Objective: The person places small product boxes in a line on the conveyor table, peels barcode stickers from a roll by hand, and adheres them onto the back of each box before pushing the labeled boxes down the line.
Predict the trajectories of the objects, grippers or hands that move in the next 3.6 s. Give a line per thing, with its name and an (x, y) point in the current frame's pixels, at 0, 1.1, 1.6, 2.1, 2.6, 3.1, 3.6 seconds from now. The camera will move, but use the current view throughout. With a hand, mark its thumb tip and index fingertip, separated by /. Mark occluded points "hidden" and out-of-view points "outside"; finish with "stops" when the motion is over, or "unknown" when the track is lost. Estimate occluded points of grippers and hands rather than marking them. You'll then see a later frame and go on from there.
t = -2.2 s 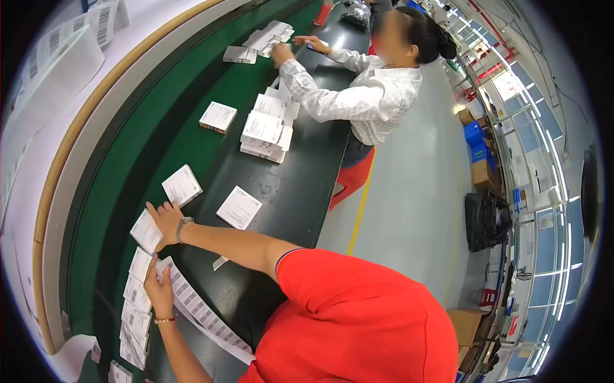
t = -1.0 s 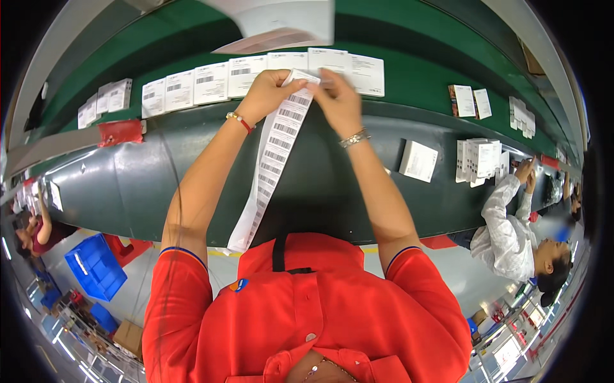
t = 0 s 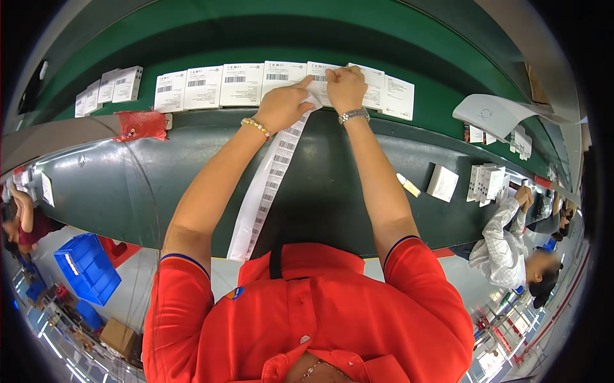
strip of barcode stickers: (274, 172) (289, 167) (288, 171) (286, 168) (308, 169) (299, 174) (300, 170)
white earbud box: (398, 98) (398, 98) (398, 98) (398, 98) (398, 98) (386, 79) (388, 88)
left hand: (311, 104)/(298, 103) (337, 102)/(323, 102) (338, 98)/(331, 90) (331, 95)/(328, 84) (371, 111)/(357, 106) (348, 116)/(338, 112) (345, 114)/(337, 110)
right hand: (325, 73)/(331, 78) (362, 70)/(366, 74) (364, 71)/(376, 71) (340, 82)/(338, 90) (399, 85)/(402, 85) (393, 87)/(417, 71) (400, 88)/(408, 83)

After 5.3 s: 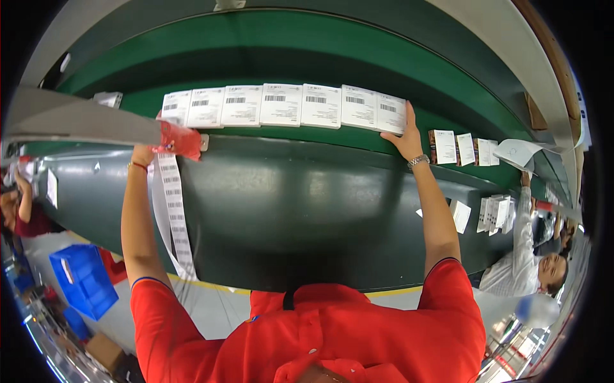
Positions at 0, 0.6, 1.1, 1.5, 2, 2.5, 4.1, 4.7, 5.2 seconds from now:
strip of barcode stickers: (174, 206) (166, 184) (169, 187) (177, 205) (175, 196) (161, 226) (246, 237) (269, 252) (359, 224)
white earbud box: (176, 107) (157, 104) (175, 101) (184, 100) (173, 108) (164, 132) stops
white earbud box: (205, 107) (184, 103) (200, 110) (180, 97) stops
white earbud box: (241, 105) (223, 98) (218, 99) stops
white earbud box: (281, 104) (268, 93) (279, 123) (279, 123) (279, 123) (289, 127) (249, 102) stops
white earbud box: (320, 105) (316, 94) (305, 76) (305, 76) (297, 105) (326, 108) (289, 108) stops
white earbud box: (359, 107) (359, 97) (304, 45) (304, 45) (304, 45) (304, 45) (304, 45) (367, 93) (372, 128)
white earbud box: (390, 113) (395, 104) (341, 73) (370, 114) (370, 114) (370, 114) (327, 124) (321, 122) (321, 122)
left hand: (168, 141)/(162, 119) (159, 94)/(161, 95) (174, 69)/(178, 60) (159, 101)/(160, 99) (199, 105)/(204, 98) (159, 183)/(163, 183) (291, 149)/(295, 128) (297, 191)/(288, 182) (388, 138)/(381, 137)
right hand: (384, 133)/(410, 101) (392, 100)/(404, 93) (342, 56)/(355, 66) (292, 97)/(301, 65) (301, 81)/(308, 81) (309, 153)/(283, 110) (320, 124)/(321, 81) (348, 102)/(373, 84) (376, 180)/(382, 156)

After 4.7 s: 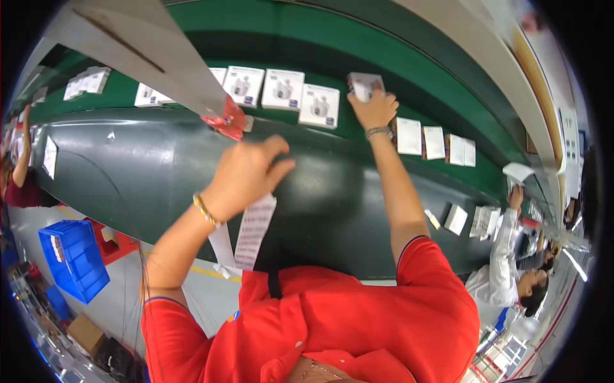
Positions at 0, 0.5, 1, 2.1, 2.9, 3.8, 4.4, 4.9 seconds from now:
strip of barcode stickers: (253, 230) (350, 210) (372, 209) (382, 194) (394, 205) (380, 198) (411, 200) (416, 207)
white earbud box: (366, 87) (368, 118) (368, 118) (368, 118) hidden hidden hidden hidden
white earbud box: (408, 136) (408, 136) (408, 136) (408, 136) (408, 136) (404, 129) (386, 123) (386, 123)
white earbud box: (434, 143) (434, 143) (434, 143) (434, 143) (434, 143) (426, 139) (413, 134) (413, 134)
left hand: (290, 166)/(282, 156) (386, 124)/(379, 124) (399, 169)/(388, 168) (404, 149)/(393, 151) (417, 161)/(407, 158) (403, 135)/(389, 130) (435, 157)/(424, 160) (440, 166)/(431, 164)
right hand: (346, 95)/(372, 81) (370, 167)/(378, 144) (399, 162)/(399, 166) (408, 146)/(406, 143) (423, 129)/(424, 131) (428, 132)/(432, 119) (433, 153)/(431, 152) (453, 142)/(451, 144)

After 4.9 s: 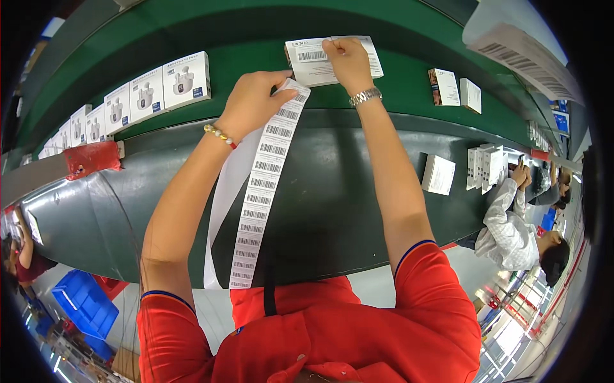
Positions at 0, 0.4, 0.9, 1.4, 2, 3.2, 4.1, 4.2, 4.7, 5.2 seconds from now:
strip of barcode stickers: (264, 182) (264, 181) (290, 166) (299, 174) (297, 174) (345, 201) (298, 320) (299, 318) (311, 336) (332, 294)
white earbud box: (311, 61) (311, 61) (311, 61) (311, 61) (317, 63) (204, 89) (204, 89) (204, 89) hidden hidden
white earbud box: (366, 57) (366, 57) (366, 57) (366, 57) (356, 61) (248, 73) (248, 73) (248, 73) hidden hidden
white earbud box: (443, 87) (443, 87) (443, 87) (443, 87) (443, 87) (443, 87) (348, 180) (315, 213) (300, 218) (300, 218)
white earbud box: (470, 95) (470, 95) (470, 95) (470, 95) (470, 95) (455, 91) (389, 159) (355, 189) (342, 200) (342, 200)
left hand: (293, 93)/(271, 98) (292, 91)/(272, 95) (306, 72)/(297, 80) (328, 85)/(313, 85) (307, 81)/(299, 73) (371, 138)/(363, 129) (299, 323)/(294, 313) (299, 322)/(293, 314) (310, 347)/(302, 335) (330, 290)/(323, 280)
right hand: (322, 42)/(327, 48) (307, 44)/(316, 49) (317, 66)/(316, 71) (347, 42)/(353, 47) (359, 64)/(371, 42) (447, 106)/(452, 77) (368, 178)/(359, 136) (339, 208)/(320, 174) (314, 320)/(314, 317) (373, 298)/(377, 289)

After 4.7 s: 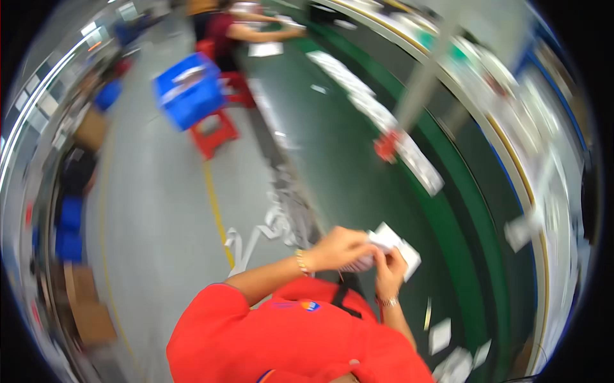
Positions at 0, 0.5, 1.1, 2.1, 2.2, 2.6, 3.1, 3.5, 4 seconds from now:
strip of barcode stickers: (357, 260) (386, 260) (387, 256) (364, 252) (360, 254) (357, 254) (353, 257) (355, 258) (382, 264)
left hand: (370, 251)/(368, 246) (399, 248)/(397, 245) (389, 254)/(397, 243) (372, 248)/(365, 242) (369, 249)/(362, 243) (367, 247)/(360, 242) (367, 250)/(362, 245) (371, 252)/(366, 247) (384, 264)/(382, 259)
right hand: (376, 251)/(376, 252) (419, 264)/(422, 264) (403, 253)/(400, 254) (404, 243)/(417, 243) (397, 239)/(409, 241) (389, 238)/(400, 240) (387, 238)/(400, 238) (408, 252)/(414, 252) (406, 253)/(409, 259)

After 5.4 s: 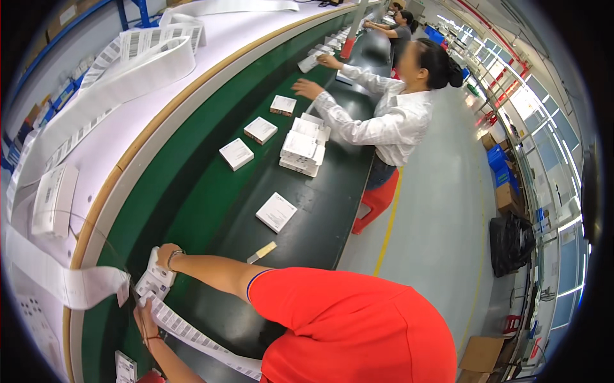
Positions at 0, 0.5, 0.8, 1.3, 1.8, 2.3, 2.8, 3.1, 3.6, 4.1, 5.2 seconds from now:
strip of barcode stickers: (197, 337) (202, 352) outside outside (295, 339) (295, 350) (295, 358) (287, 374) (273, 382) (274, 372) (289, 281)
white earbud box: (152, 285) (172, 323) stops
white earbud box: (161, 265) (179, 300) stops
left hand: (149, 299)/(151, 295) (162, 331)/(162, 326) (218, 371)/(216, 361) outside/(231, 374) (310, 349)/(295, 340) (259, 335)/(251, 325) (257, 362)/(250, 352) outside/(242, 378) outside (241, 382)/(234, 377) (270, 266)/(266, 270)
right hand: (155, 265)/(165, 259) (195, 327)/(178, 304) outside/(529, 358) unknown

